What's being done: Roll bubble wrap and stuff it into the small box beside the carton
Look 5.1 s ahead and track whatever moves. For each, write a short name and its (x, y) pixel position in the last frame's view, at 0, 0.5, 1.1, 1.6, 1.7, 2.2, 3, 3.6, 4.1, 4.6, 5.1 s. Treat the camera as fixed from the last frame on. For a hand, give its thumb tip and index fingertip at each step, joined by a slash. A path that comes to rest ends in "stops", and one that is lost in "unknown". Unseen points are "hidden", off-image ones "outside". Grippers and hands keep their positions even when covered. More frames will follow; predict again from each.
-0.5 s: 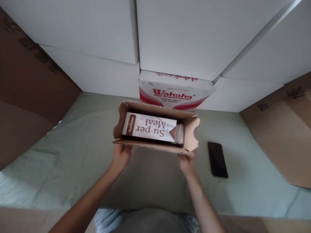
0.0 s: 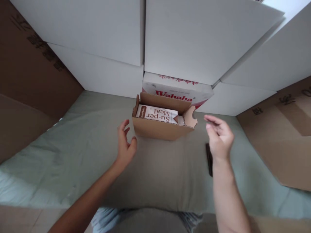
bubble wrap sheet: (181, 120) (182, 123) (183, 118) (215, 137) (234, 151) (163, 175) (155, 170) (158, 169) (162, 172) (158, 170) (157, 169)
left hand: (136, 138)/(129, 122) (142, 146)/(148, 138) (153, 136)/(154, 120) (156, 138)/(155, 119) (159, 146)/(161, 130) (160, 162)/(159, 163) (146, 159)/(147, 158) (144, 163)/(151, 153) (157, 182)/(155, 160) (150, 204)/(158, 179) (144, 197)/(151, 188)
right hand: (204, 127)/(204, 118) (183, 126)/(184, 127) (188, 116)/(186, 118) (249, 125)/(242, 119) (260, 148)/(258, 144) (171, 158)/(171, 156) (161, 176)/(161, 163) (172, 174)/(169, 160) (168, 170)/(170, 157) (171, 167)/(173, 154) (167, 190)/(164, 175)

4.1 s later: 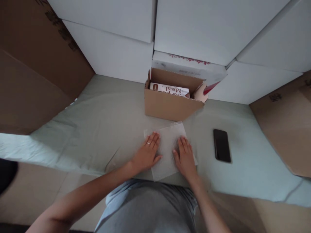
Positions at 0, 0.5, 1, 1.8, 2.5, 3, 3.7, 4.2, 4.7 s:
bubble wrap sheet: (168, 151) (164, 149) (164, 148) (166, 144) (165, 143) (165, 143) (166, 143) (165, 143) (165, 140)
left hand: (164, 159)/(162, 140) (157, 176)/(165, 156) (152, 170)/(158, 163) (145, 157)/(150, 156) (146, 147)/(147, 140) (151, 158)/(158, 150) (148, 145)/(150, 144) (147, 139)/(147, 132) (147, 139)/(149, 130)
right hand: (174, 150)/(177, 138) (177, 147)/(179, 137) (173, 166)/(171, 153) (185, 161)/(183, 158) (183, 156)/(179, 150) (183, 154)/(179, 150) (185, 150)/(187, 143) (183, 145)/(182, 140) (183, 146)/(178, 137)

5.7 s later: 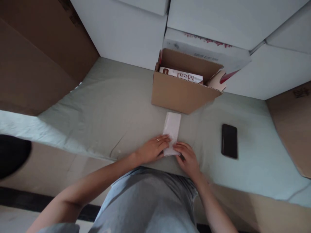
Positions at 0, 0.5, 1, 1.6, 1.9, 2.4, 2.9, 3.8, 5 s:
bubble wrap sheet: (172, 133) (171, 131) (171, 128) (174, 138) (173, 135) (172, 133) (179, 144) (223, 67) (205, 89)
left hand: (165, 154)/(171, 147) (168, 138)/(172, 132) (169, 136)/(170, 127) (169, 141)/(171, 133) (169, 132)/(170, 128) (173, 137)/(167, 121) (180, 149)/(186, 135) (195, 98)/(184, 92) (149, 89)/(150, 66)
right hand: (176, 153)/(172, 149) (179, 144)/(180, 136) (176, 144)/(170, 137) (179, 146)/(180, 136) (176, 145)/(174, 135) (174, 143)/(176, 132) (178, 151)/(178, 138) (233, 72)/(221, 78) (218, 103)/(222, 90)

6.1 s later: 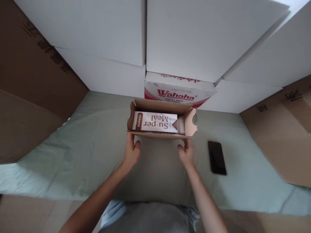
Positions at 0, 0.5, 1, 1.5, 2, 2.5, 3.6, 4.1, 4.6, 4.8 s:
bubble wrap sheet: (181, 125) (181, 125) (183, 121) (187, 120) (200, 155) (163, 163) (157, 162) (158, 168) (159, 167) (159, 166)
left hand: (141, 141)/(137, 124) (140, 145)/(136, 135) (147, 151)/(150, 139) (155, 147)/(158, 132) (159, 156)/(163, 145) (152, 158)/(157, 158) (151, 170)/(156, 162) (149, 180)/(150, 176) (157, 180)/(159, 167) (158, 182)/(155, 161)
right hand: (180, 145)/(180, 134) (194, 118)/(189, 116) (185, 122)/(183, 123) (189, 120)/(184, 117) (207, 165)/(210, 160) (180, 169)/(177, 164) (174, 176)/(169, 170) (174, 176)/(172, 174) (166, 183)/(165, 170) (162, 183)/(164, 166)

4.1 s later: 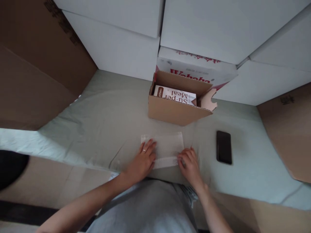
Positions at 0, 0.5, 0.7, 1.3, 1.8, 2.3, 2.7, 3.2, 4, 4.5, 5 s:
bubble wrap sheet: (163, 150) (165, 149) (165, 148) (164, 150) (164, 149) (168, 142) (168, 142) (169, 142) (169, 141) (168, 139) (167, 143)
left hand: (154, 160)/(156, 156) (162, 160)/(164, 149) (163, 162)/(161, 144) (157, 150)/(157, 133) (150, 167)/(156, 162) (150, 149)/(153, 144) (149, 144)/(150, 135) (151, 149)/(156, 143) (151, 138)/(149, 140) (152, 134)/(151, 127) (151, 135)/(153, 128)
right hand: (179, 159)/(177, 156) (170, 164)/(170, 152) (166, 164)/(169, 148) (174, 147)/(179, 134) (174, 174)/(171, 164) (184, 158)/(189, 149) (185, 158)/(182, 154) (182, 157)/(180, 152) (187, 149)/(192, 140) (186, 148)/(184, 139) (183, 146)/(182, 138)

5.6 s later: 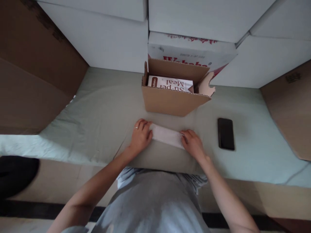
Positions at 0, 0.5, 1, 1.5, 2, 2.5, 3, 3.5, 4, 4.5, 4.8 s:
small brown cardboard box: (175, 91) (175, 91) (175, 91) (175, 91) (175, 91) (175, 91) (175, 91) (175, 91) (175, 91) (176, 90) (176, 97)
bubble wrap sheet: (167, 135) (167, 137) (161, 140) (159, 136) (158, 134) (159, 140) (158, 133) (157, 134) (171, 144) (230, 75) (206, 98)
left hand: (152, 132)/(155, 124) (167, 153)/(172, 142) (162, 158)/(167, 148) (160, 147)/(162, 137) (158, 141)/(161, 133) (160, 151)/(161, 143) (154, 130)/(154, 126) (161, 138)/(153, 123) (166, 152)/(172, 134) (172, 100)/(174, 93) (167, 108)/(168, 107)
right hand: (183, 137)/(179, 133) (180, 144)/(177, 137) (172, 158)/(166, 153) (166, 147)/(164, 139) (167, 151)/(161, 142) (166, 147)/(161, 141) (162, 142)/(157, 133) (163, 141)/(161, 133) (178, 146)/(175, 137) (240, 80)/(236, 68) (223, 96)/(210, 100)

